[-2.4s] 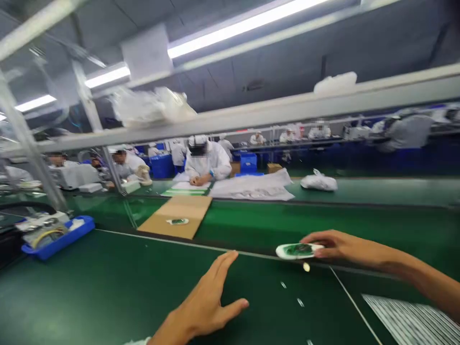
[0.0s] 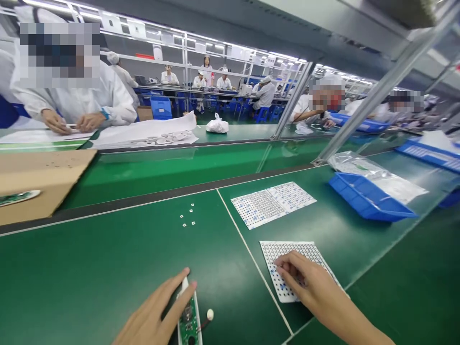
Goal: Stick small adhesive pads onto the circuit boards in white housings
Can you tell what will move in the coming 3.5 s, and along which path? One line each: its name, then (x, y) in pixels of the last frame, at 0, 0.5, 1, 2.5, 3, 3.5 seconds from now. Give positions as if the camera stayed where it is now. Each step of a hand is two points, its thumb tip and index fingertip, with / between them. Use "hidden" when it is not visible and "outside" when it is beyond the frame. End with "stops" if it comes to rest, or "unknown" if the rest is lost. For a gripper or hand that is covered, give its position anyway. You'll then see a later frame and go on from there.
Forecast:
green circuit board in white housing: hidden (188, 321) hidden (195, 298) (197, 301) (196, 307)
right hand: (278, 266)/(276, 271) (302, 292)/(286, 283) (286, 266)/(285, 278) unknown

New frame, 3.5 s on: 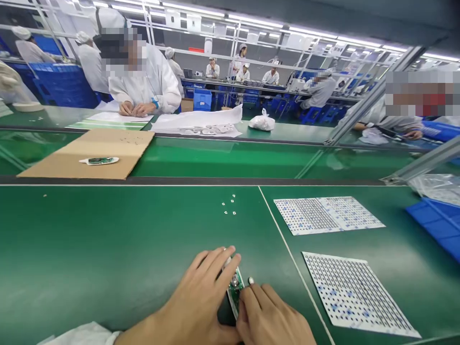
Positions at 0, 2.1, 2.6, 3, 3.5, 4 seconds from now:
green circuit board in white housing: (234, 286) (237, 287) (240, 296) (239, 295) (238, 300) (239, 300)
left hand: (233, 324)/(242, 261) (238, 311)/(240, 253) (245, 332)/(238, 251) (248, 337)/(239, 251) (252, 343)/(242, 259) outside/(243, 260)
right hand: (254, 298)/(247, 314) (259, 268)/(261, 279) (261, 292)/(248, 288) (266, 315)/(251, 310) (254, 333)/(249, 328) (257, 315)/(241, 310)

